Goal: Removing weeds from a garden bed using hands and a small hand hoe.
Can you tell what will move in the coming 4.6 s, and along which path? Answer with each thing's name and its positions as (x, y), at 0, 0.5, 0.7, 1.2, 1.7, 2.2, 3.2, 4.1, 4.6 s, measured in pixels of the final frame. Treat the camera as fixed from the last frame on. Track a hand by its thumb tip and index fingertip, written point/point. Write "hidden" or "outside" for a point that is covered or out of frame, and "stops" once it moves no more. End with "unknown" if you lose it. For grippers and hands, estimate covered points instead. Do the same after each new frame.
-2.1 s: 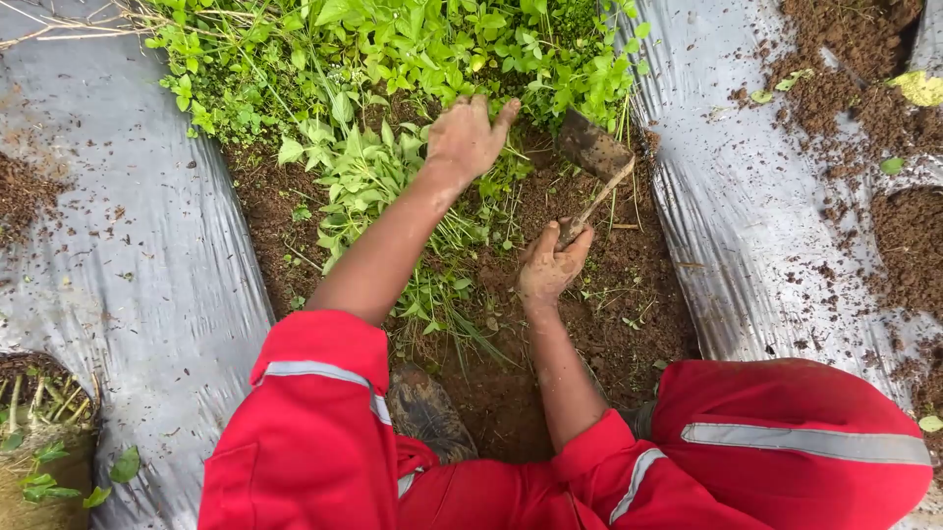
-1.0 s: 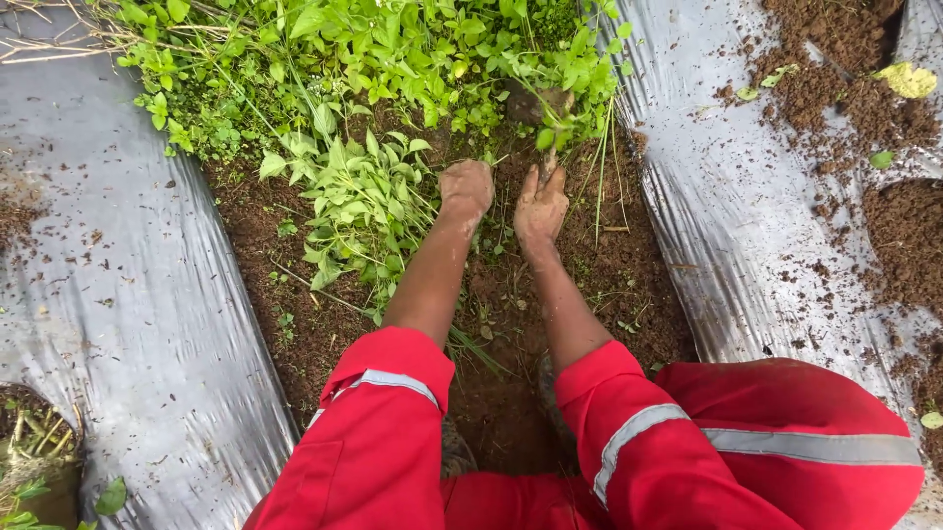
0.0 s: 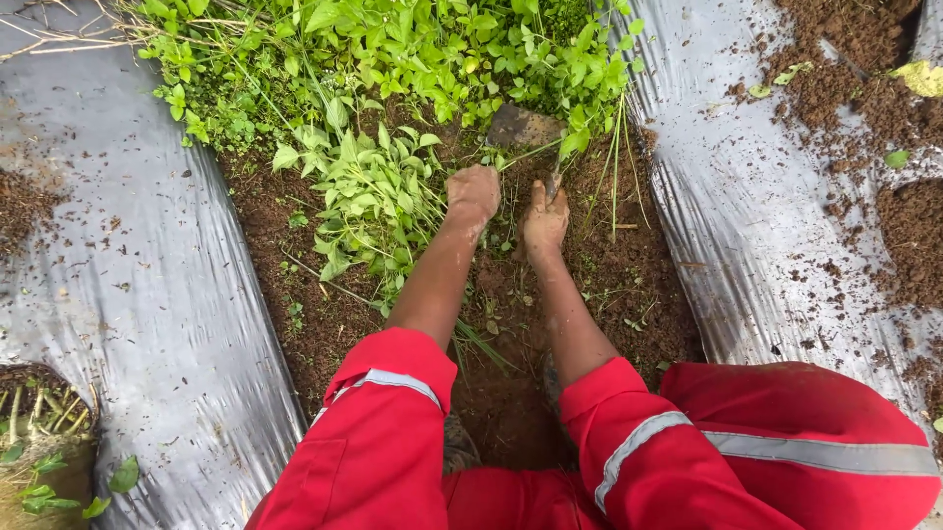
small hand hoe: (542, 137) (529, 98) (524, 123) (543, 131) (519, 107) (525, 166) (534, 164) (580, 198) (579, 170)
left hand: (486, 189)/(482, 194) (489, 192)/(487, 199) (489, 193)/(486, 200) (527, 204)/(478, 152) (493, 199)/(487, 200) (486, 208)/(482, 211) (368, 201)/(413, 189) (459, 200)/(471, 157) (497, 228)/(501, 198)
right hand: (536, 182)/(540, 195) (536, 131)/(528, 149) (517, 163)/(519, 184) (540, 182)/(533, 199) (524, 140)/(523, 159) (521, 210)/(525, 231) (523, 220)/(512, 233) (551, 242)/(537, 255) (558, 220)/(543, 234)

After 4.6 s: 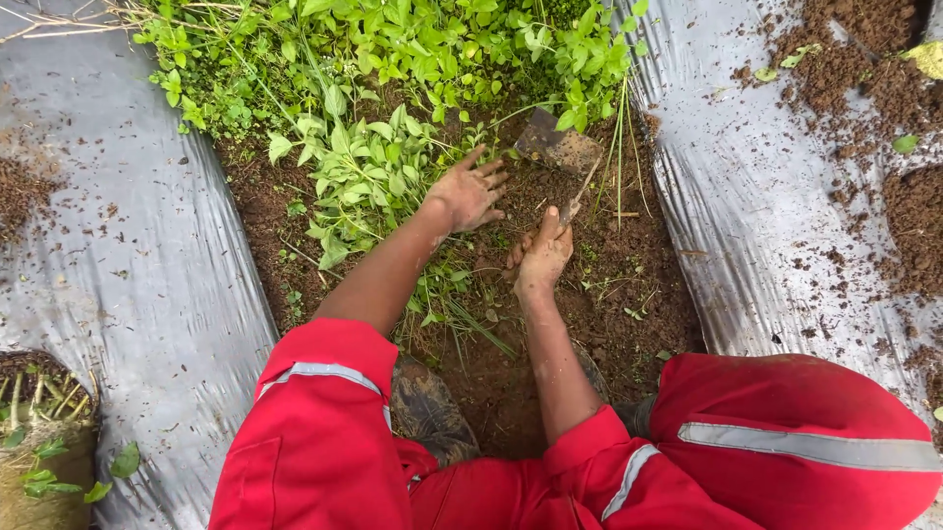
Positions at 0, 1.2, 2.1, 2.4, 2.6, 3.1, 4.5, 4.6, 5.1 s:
small hand hoe: (579, 159) (540, 139) (522, 115) (519, 140) (547, 87) (565, 72) (532, 104) (530, 108) (546, 95)
left hand: (495, 218)/(499, 187) (488, 179)/(482, 182) (471, 189)/(457, 194) (481, 181)/(457, 176) (499, 150)/(471, 126) (494, 138)/(482, 132) (478, 148)/(479, 155) (478, 153)/(478, 160) (478, 156)/(478, 163)
right hand: (557, 211)/(541, 224) (532, 180)/(534, 202) (516, 159)/(514, 180) (516, 183)/(511, 202) (539, 142)/(531, 166) (547, 137)/(551, 152) (519, 154)/(525, 177) (517, 155)/(521, 180) (529, 156)/(529, 179)

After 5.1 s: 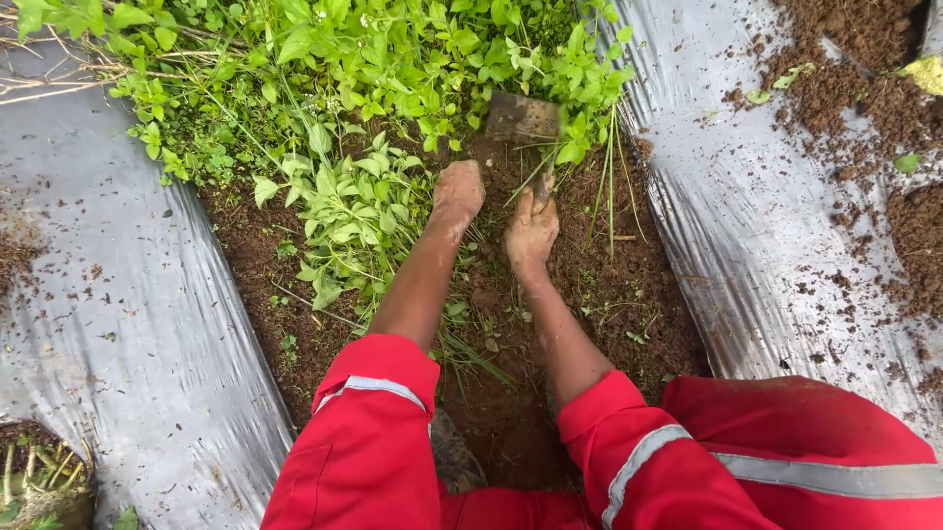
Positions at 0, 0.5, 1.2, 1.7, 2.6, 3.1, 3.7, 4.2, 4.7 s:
small hand hoe: (539, 127) (508, 141) (519, 138) (469, 219) (596, 184) (576, 185) (502, 193) (490, 173) (374, 108)
left hand: (472, 185)/(474, 192) (468, 189)/(470, 197) (448, 205)/(447, 217) (437, 239)/(432, 198) (517, 239)/(527, 210) (449, 257)/(444, 251) (455, 231)/(464, 179) (429, 234)/(444, 218) (390, 131)/(353, 82)
right hand: (525, 189)/(526, 212) (510, 179)/(509, 199) (510, 190)/(508, 207) (446, 278)/(446, 287) (545, 238)/(541, 246) (533, 241)/(523, 258) (474, 255)/(476, 267) (460, 230)/(466, 234) (375, 157)/(379, 150)

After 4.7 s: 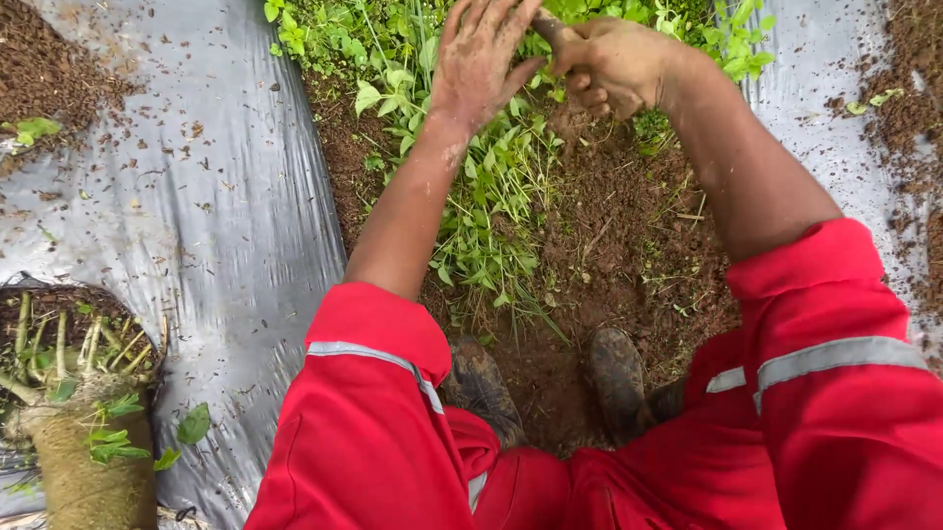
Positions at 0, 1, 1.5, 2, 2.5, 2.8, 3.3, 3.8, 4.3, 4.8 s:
small hand hoe: (548, 25) (409, 46) (420, 25) stops
handful of weeds with muddy roots: hidden hidden hidden hidden hidden hidden hidden (647, 107) (628, 76) (613, 56)
left hand: (545, 55)/outside (527, 35)/outside (709, 44)/(660, 99) (676, 109)/(665, 119) (699, 80)/(684, 84) (670, 120)/(658, 114) (703, 56)/(674, 96) (700, 105)/(655, 121) (626, 85)/(625, 87) (617, 62)/(599, 76)
right hand: (553, 73)/(554, 67) (644, 170)/(636, 172) (888, 43)/(847, 48) (736, 74)/(752, 107) (700, 107)/(688, 113) (732, 99)/(689, 113) (686, 90)/(667, 106) (669, 129)/(651, 128) (662, 142)/(648, 148) (689, 100)/(659, 117)

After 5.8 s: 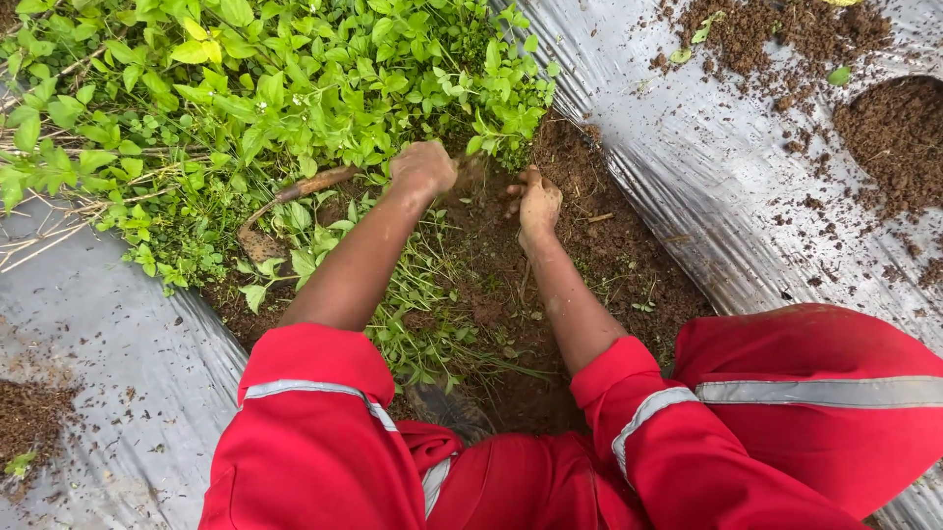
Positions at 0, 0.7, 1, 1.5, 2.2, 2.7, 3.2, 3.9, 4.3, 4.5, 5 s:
handful of weeds with muddy roots: (445, 162) (458, 162) (467, 160) (447, 146) (446, 134) (451, 160) (469, 157) (450, 157) (462, 150) (443, 137) (456, 148)
left hand: (450, 164)/(439, 175) (469, 168)/(463, 178) (485, 160)/(477, 173) (454, 151)/(451, 159) (452, 126)/(451, 140) (446, 167)/(445, 176) (500, 151)/(469, 174) (459, 173)/(452, 184) (492, 149)/(469, 175) (452, 140)/(443, 154) (466, 154)/(456, 170)
right hand: (530, 169)/(518, 177) (499, 180)/(501, 190) (477, 187)/(477, 178) (507, 154)/(497, 166) (493, 159)/(469, 164) (526, 147)/(518, 150) (470, 163)/(463, 169) (526, 133)/(518, 137) (470, 167)/(468, 168) (477, 150)/(461, 155) (512, 130)/(504, 129)

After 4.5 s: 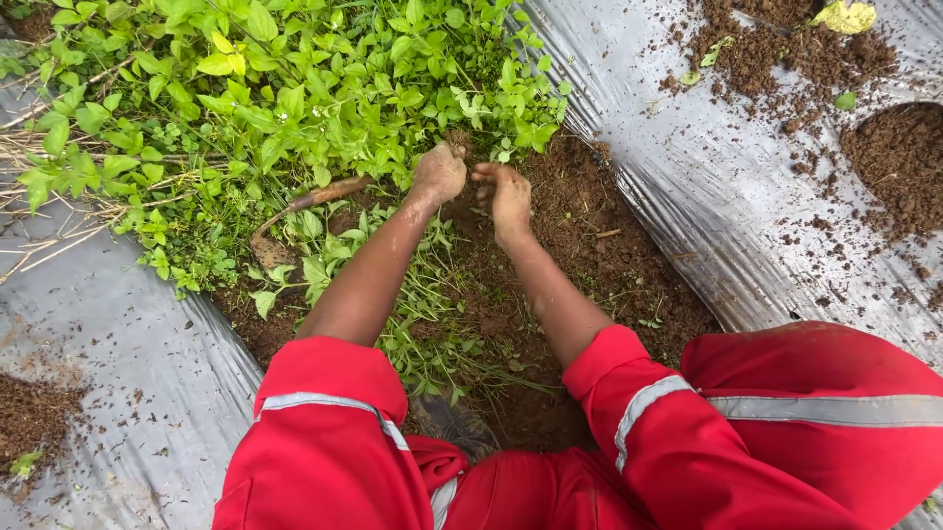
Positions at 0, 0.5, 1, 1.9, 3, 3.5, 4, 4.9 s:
handful of weeds with muddy roots: (457, 150) (469, 161) (467, 155) (481, 165) (473, 153) (468, 171) (464, 188) (477, 167)
left hand: (466, 154)/(456, 167) (479, 167)/(468, 182) (488, 148)/(473, 173) (516, 177)/(483, 189) (505, 166)/(477, 179) (476, 180)/(474, 158) (463, 192)/(472, 167) (512, 166)/(493, 182)
right hand: (492, 164)/(475, 169) (526, 145)/(518, 144) (485, 170)/(473, 168) (483, 198)/(484, 196) (480, 185)/(477, 182) (427, 123)/(422, 147) (450, 129)/(457, 122) (499, 168)/(492, 178)

